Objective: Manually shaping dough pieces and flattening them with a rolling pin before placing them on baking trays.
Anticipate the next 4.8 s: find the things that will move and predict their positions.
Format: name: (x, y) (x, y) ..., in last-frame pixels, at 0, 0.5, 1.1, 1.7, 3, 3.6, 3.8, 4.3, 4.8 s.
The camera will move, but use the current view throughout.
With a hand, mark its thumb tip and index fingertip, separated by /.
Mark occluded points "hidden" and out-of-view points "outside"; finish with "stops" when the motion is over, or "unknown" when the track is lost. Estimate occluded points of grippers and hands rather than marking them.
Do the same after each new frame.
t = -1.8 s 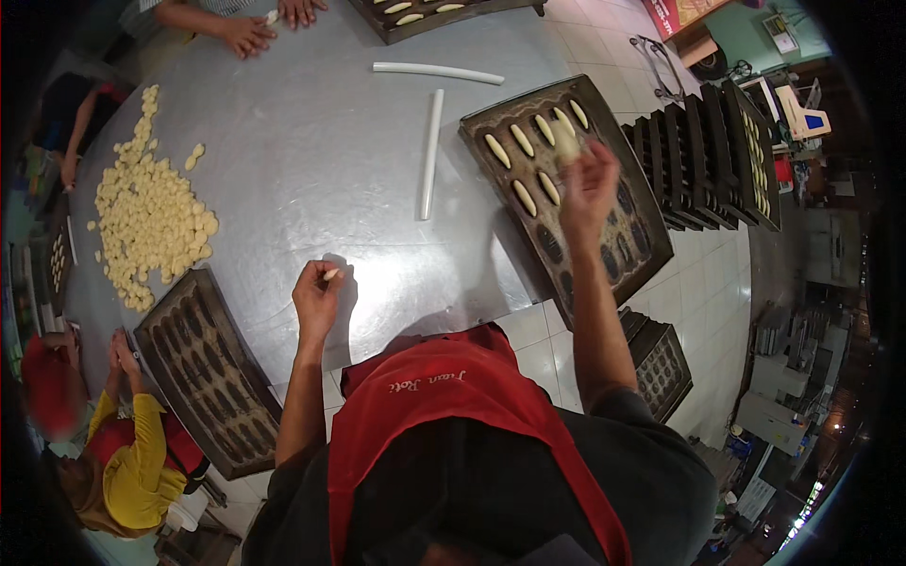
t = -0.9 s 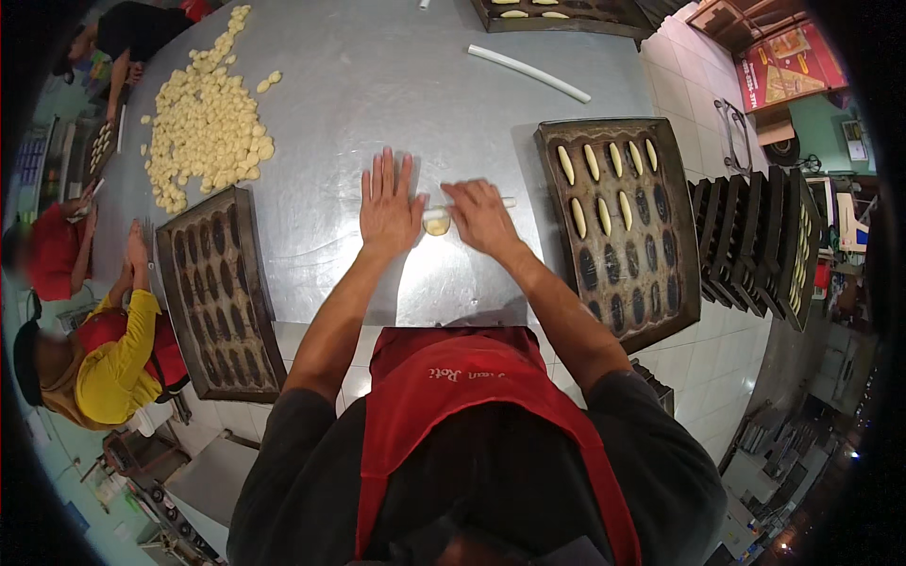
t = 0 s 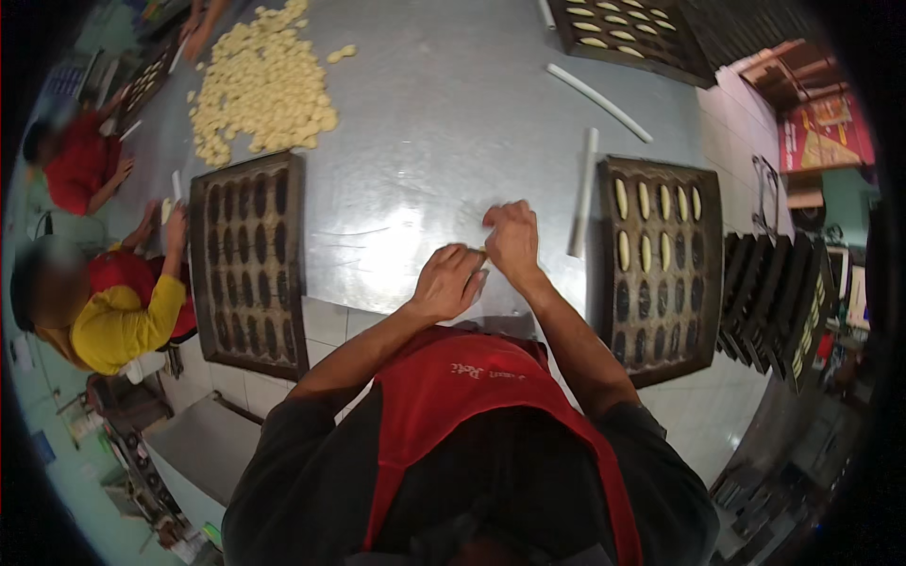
white rolling pin: (585, 192) (585, 192) (585, 192) (545, 213) (593, 186) (593, 186) (593, 186) (593, 186) (513, 249)
pale dough piece: (481, 252) (597, 242) (720, 235) (682, 250) stops
pale dough piece: hidden hidden (404, 216) (486, 241) hidden (485, 261) (566, 217) (698, 249) (698, 249)
pale dough piece: hidden hidden hidden hidden hidden (383, 155) (404, 211) (432, 235) (492, 238)
left hand: (474, 274)/(478, 252) (336, 126)/(319, 122) (422, 216)/(414, 210) (485, 261)/(489, 233) (417, 217)/(415, 199) (380, 156)/(374, 148) (406, 207)/(403, 203) (440, 239)/(435, 219) (478, 246)/(475, 206)
right hand: (492, 235)/(489, 216) (466, 220)/(483, 190) (693, 240)/(705, 238) (541, 229)/(547, 212) (459, 252)/(466, 216) (488, 267)/(494, 249) (580, 233)/(590, 221) (640, 230)/(652, 214) (509, 254)/(505, 236)

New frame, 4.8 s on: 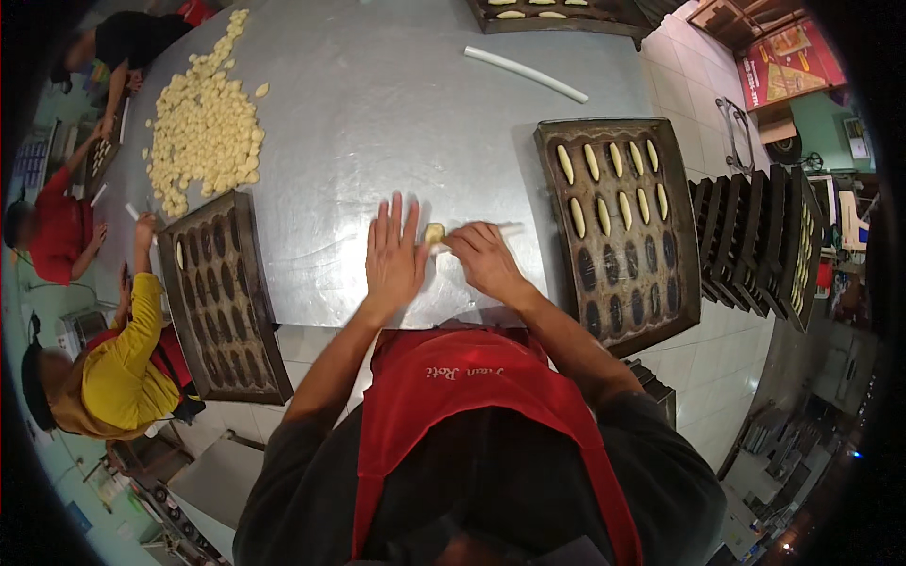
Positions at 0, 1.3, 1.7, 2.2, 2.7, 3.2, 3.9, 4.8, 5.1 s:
white rolling pin: (453, 241) (509, 181) (509, 181) (509, 181) (476, 224) (444, 276) (515, 192) stops
pale dough piece: (435, 233) hidden (423, 254) (588, 262) stops
pale dough piece: hidden hidden (314, 183) (380, 224) (440, 238) (440, 244) (438, 268) (440, 260) (570, 223)
pale dough piece: hidden hidden hidden hidden hidden hidden hidden (277, 157) (357, 231)
left hand: (423, 244)/(411, 205) (286, 191)/(278, 177) (314, 186)/(307, 174) (388, 230)/(386, 215) (442, 268)/(441, 235) (432, 286)/(428, 246) (428, 292)/(432, 269) (280, 162)/(271, 157) (358, 229)/(355, 221)
right hand: (458, 246)/(449, 228) (405, 257)/(413, 223) (421, 260)/(427, 239) (600, 280)/(611, 268) (482, 233)/(486, 213) (458, 279)/(465, 255) (438, 247)/(437, 228) (447, 269)/(448, 248) (574, 247)/(586, 235)

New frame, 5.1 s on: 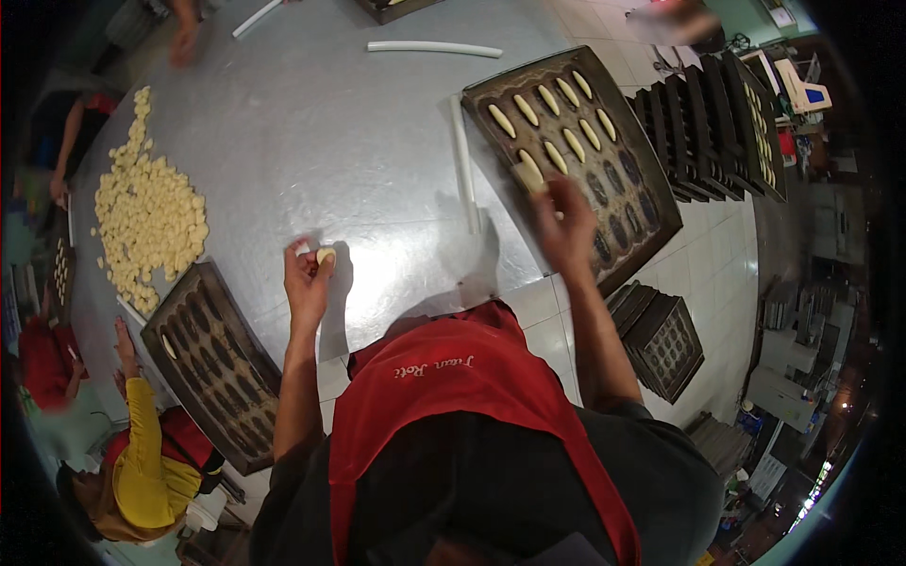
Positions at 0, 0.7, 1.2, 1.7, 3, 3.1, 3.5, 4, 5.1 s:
white rolling pin: (466, 164) (450, 216) (439, 255) (442, 245) (428, 109) (428, 109) (428, 109) (428, 109) (392, 184)
pale dough piece: (528, 177) (577, 201) stops
pale dough piece: (326, 256) (410, 236) (419, 259) (382, 214) (407, 253) (409, 251) (414, 245) (420, 236) (603, 190)
pale dough piece: hidden hidden hidden hidden hidden hidden (179, 266) (286, 222) (376, 251)
left hand: (327, 254)/(321, 247) (411, 254)/(406, 222) (412, 286)/(393, 249) (388, 225)/(387, 215) (419, 282)/(405, 262) (385, 277)/(370, 262) (202, 254)/(189, 248) (294, 221)/(285, 213) (387, 273)/(376, 245)
right hand: (539, 198)/(547, 183) (455, 214)/(449, 201) (439, 262)/(435, 242) (441, 256)/(438, 246) (410, 245)/(398, 232) (388, 254)/(376, 225) (363, 240)/(351, 201) (442, 239)/(437, 227) (379, 196)/(372, 181)

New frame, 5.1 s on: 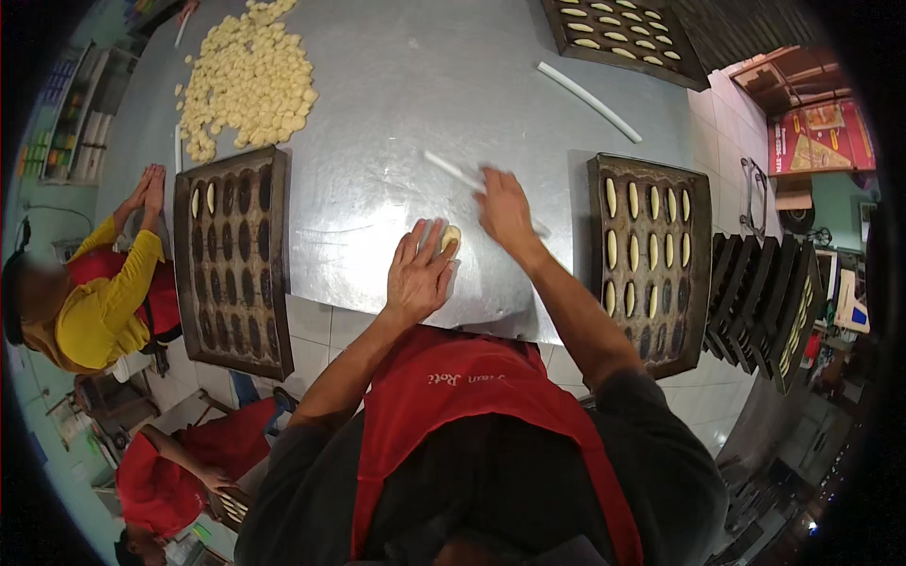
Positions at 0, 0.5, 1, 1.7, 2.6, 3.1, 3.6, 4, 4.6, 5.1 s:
white rolling pin: (484, 190) (470, 259) (568, 194) (568, 194) (568, 194) (532, 213) (471, 273) (555, 193) stops
pale dough piece: (450, 239) (452, 237) hidden hidden hidden (671, 301) stops
pale dough piece: hidden hidden hidden hidden (411, 221) (477, 247) (474, 248) (476, 263) (471, 262) (466, 261)
left hand: (446, 263)/(453, 234) (438, 263)/(436, 223) (447, 276)/(448, 240) (301, 140)/(294, 127) (406, 217)/(408, 209) (467, 266)/(472, 239) (458, 279)/(462, 241) (469, 265)/(472, 239) (311, 150)/(305, 135) (352, 144)/(347, 134)
right hand: (477, 194)/(479, 177) (463, 264)/(472, 240) (473, 267)/(461, 238) (418, 231)/(435, 191) (691, 310)/(699, 309) (532, 232)/(538, 214) (481, 279)/(490, 256) (491, 267)/(483, 238) (439, 271)/(455, 227) (476, 272)/(477, 260)

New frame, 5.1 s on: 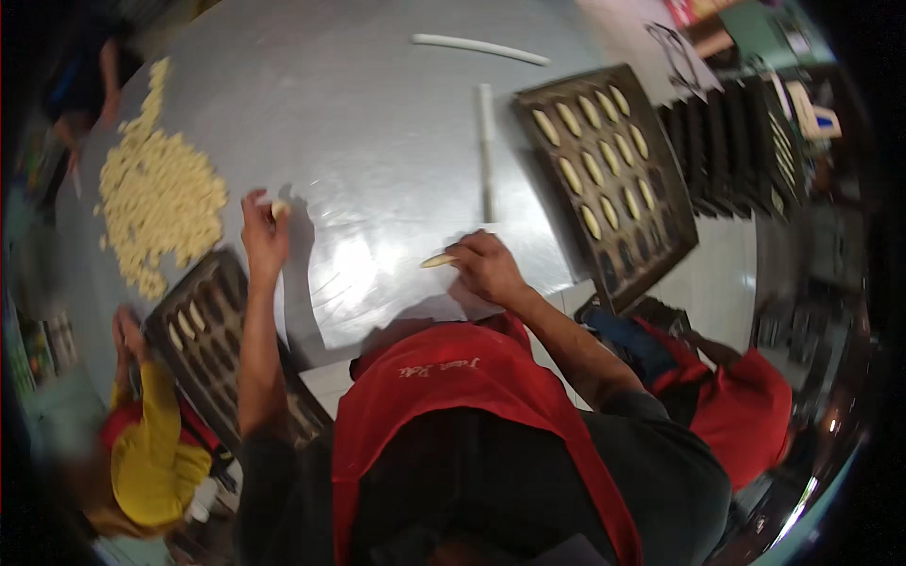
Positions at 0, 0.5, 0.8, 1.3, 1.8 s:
white rolling pin: (487, 151) (487, 151) (487, 151) (446, 231) (479, 193)
pale dough piece: (439, 260) (699, 176) (658, 183) stops
pale dough piece: (279, 209) (355, 268) (412, 249) (433, 241) (433, 245)
left hand: (278, 212)/(268, 206) (359, 267)/(353, 258) (412, 254)/(403, 235) (412, 232)/(391, 197) (457, 290)/(433, 252)
right hand: (453, 264)/(448, 252) (677, 184)/(683, 178) (540, 170)/(545, 149) (450, 233)/(439, 215) (473, 225)/(471, 201)

